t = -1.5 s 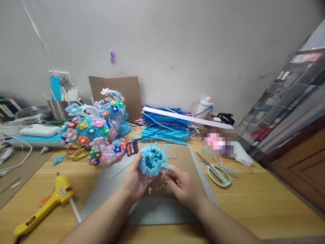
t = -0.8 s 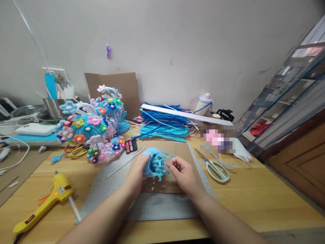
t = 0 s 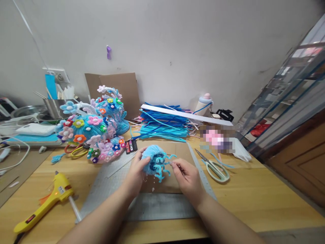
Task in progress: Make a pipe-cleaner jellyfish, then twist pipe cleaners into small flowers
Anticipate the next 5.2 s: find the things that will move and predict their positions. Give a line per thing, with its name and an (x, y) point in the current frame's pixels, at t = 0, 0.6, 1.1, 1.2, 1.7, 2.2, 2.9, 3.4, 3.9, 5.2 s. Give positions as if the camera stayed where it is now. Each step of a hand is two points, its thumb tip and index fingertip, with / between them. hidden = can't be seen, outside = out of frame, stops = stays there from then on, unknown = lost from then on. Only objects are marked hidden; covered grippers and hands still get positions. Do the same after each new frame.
light blue pipe-cleaner jellyfish: (154, 161) (178, 167) (200, 125) (200, 125) (193, 126) (190, 125) (185, 133) (187, 130) (182, 135) (181, 138)
left hand: (151, 156)/(150, 148) (165, 182)/(208, 164) (166, 124)/(164, 124) (176, 143)/(173, 143) (161, 159)/(179, 146) (169, 178)/(195, 179) (155, 168)/(174, 166) (175, 186)/(201, 195) (215, 212)/(243, 216) (173, 176)/(171, 176)
right hand: (173, 166)/(170, 169) (215, 170)/(183, 126) (241, 145)/(194, 100) (242, 144)/(195, 100) (209, 138)/(197, 105) (215, 119)/(185, 115) (206, 123)/(180, 127) (205, 130)/(190, 117) (202, 124)/(177, 131) (179, 146)/(189, 128)

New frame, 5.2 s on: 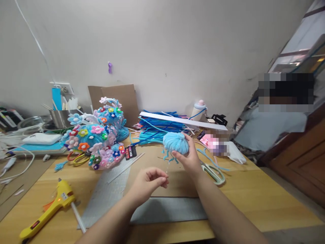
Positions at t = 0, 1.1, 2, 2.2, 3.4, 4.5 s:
light blue pipe-cleaner jellyfish: (176, 144) (169, 150) (173, 146) (173, 146) (170, 151) (175, 152)
left hand: (169, 178)/(167, 179) (158, 170)/(158, 173) (164, 173)/(161, 168) (163, 171)/(162, 170) (163, 175)/(163, 177) (162, 170)/(161, 172)
right hand: (174, 151)/(182, 134) (169, 155)/(175, 141) (173, 155)/(180, 135) (171, 154)/(179, 134) (167, 159)/(176, 141) (187, 157)/(173, 143)

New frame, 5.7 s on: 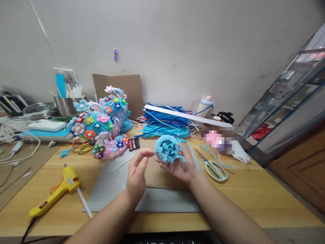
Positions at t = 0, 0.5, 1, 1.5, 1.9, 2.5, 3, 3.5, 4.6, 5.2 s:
light blue pipe-cleaner jellyfish: (168, 149) (170, 152) (177, 148) (182, 145) (182, 153) (182, 153) (182, 153) (182, 153) (182, 154) (180, 155)
left hand: (146, 156)/(152, 153) (164, 148)/(164, 146) (173, 143)/(173, 143) (178, 139)/(176, 141) (173, 140)/(172, 142) (159, 159)/(161, 154) (152, 171)/(157, 163) (157, 179)/(162, 170) (159, 170)/(162, 174) (145, 167)/(154, 167)
right hand: (178, 143)/(163, 147) (178, 143)/(166, 153) (190, 141)/(182, 146) (199, 137)/(195, 140) (198, 138)/(193, 141) (199, 138)/(194, 140) (195, 140)/(190, 142) (194, 140)/(189, 143) (188, 145)/(183, 144) (186, 148)/(181, 144)

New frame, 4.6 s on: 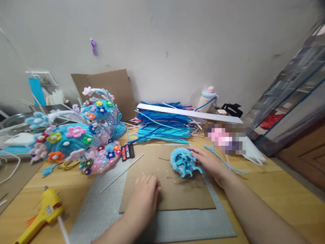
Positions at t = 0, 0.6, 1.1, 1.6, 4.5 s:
light blue pipe-cleaner jellyfish: (183, 162) (181, 165) (178, 168) stops
left hand: (156, 187)/(159, 192) (137, 189)/(149, 186) (155, 183)/(163, 176) (154, 186)/(160, 176) unknown
right hand: (190, 152)/(184, 149) (187, 158)/(181, 150) (185, 162)/(178, 154) stops

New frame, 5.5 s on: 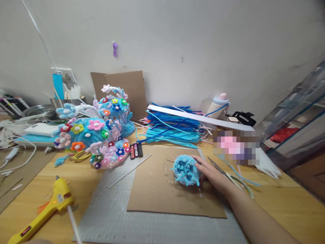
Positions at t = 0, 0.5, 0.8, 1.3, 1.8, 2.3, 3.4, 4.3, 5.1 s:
light blue pipe-cleaner jellyfish: (186, 170) (186, 171) (186, 170) (185, 171) (184, 170) (187, 172) (163, 173) (158, 169) (167, 172)
thin white sticks: (130, 171) (130, 171) (133, 169) (155, 151) (173, 143) (176, 145) hidden hidden hidden
right hand: (194, 163)/(187, 157) (196, 157)/(187, 157) (196, 158)/(187, 158) (193, 163)/(186, 160) (192, 163)/(185, 161) (194, 163)/(187, 162) (177, 174)/(172, 163) (185, 163)/(179, 164) (179, 173)/(174, 160)

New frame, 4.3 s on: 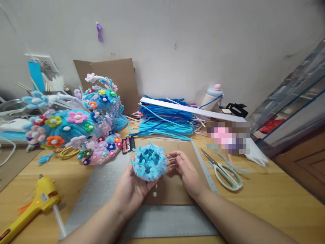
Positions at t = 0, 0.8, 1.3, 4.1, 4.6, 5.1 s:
light blue pipe-cleaner jellyfish: (149, 163) (159, 165) (169, 158) (204, 138) stops
left hand: (139, 157)/(150, 152) (146, 161)/(153, 158) (147, 162)/(157, 161) unknown
right hand: (177, 156)/(171, 157) (170, 166)/(166, 153) (180, 154)/(176, 148) (193, 156)/(189, 153) (178, 159)/(186, 174) (179, 157)/(175, 157)

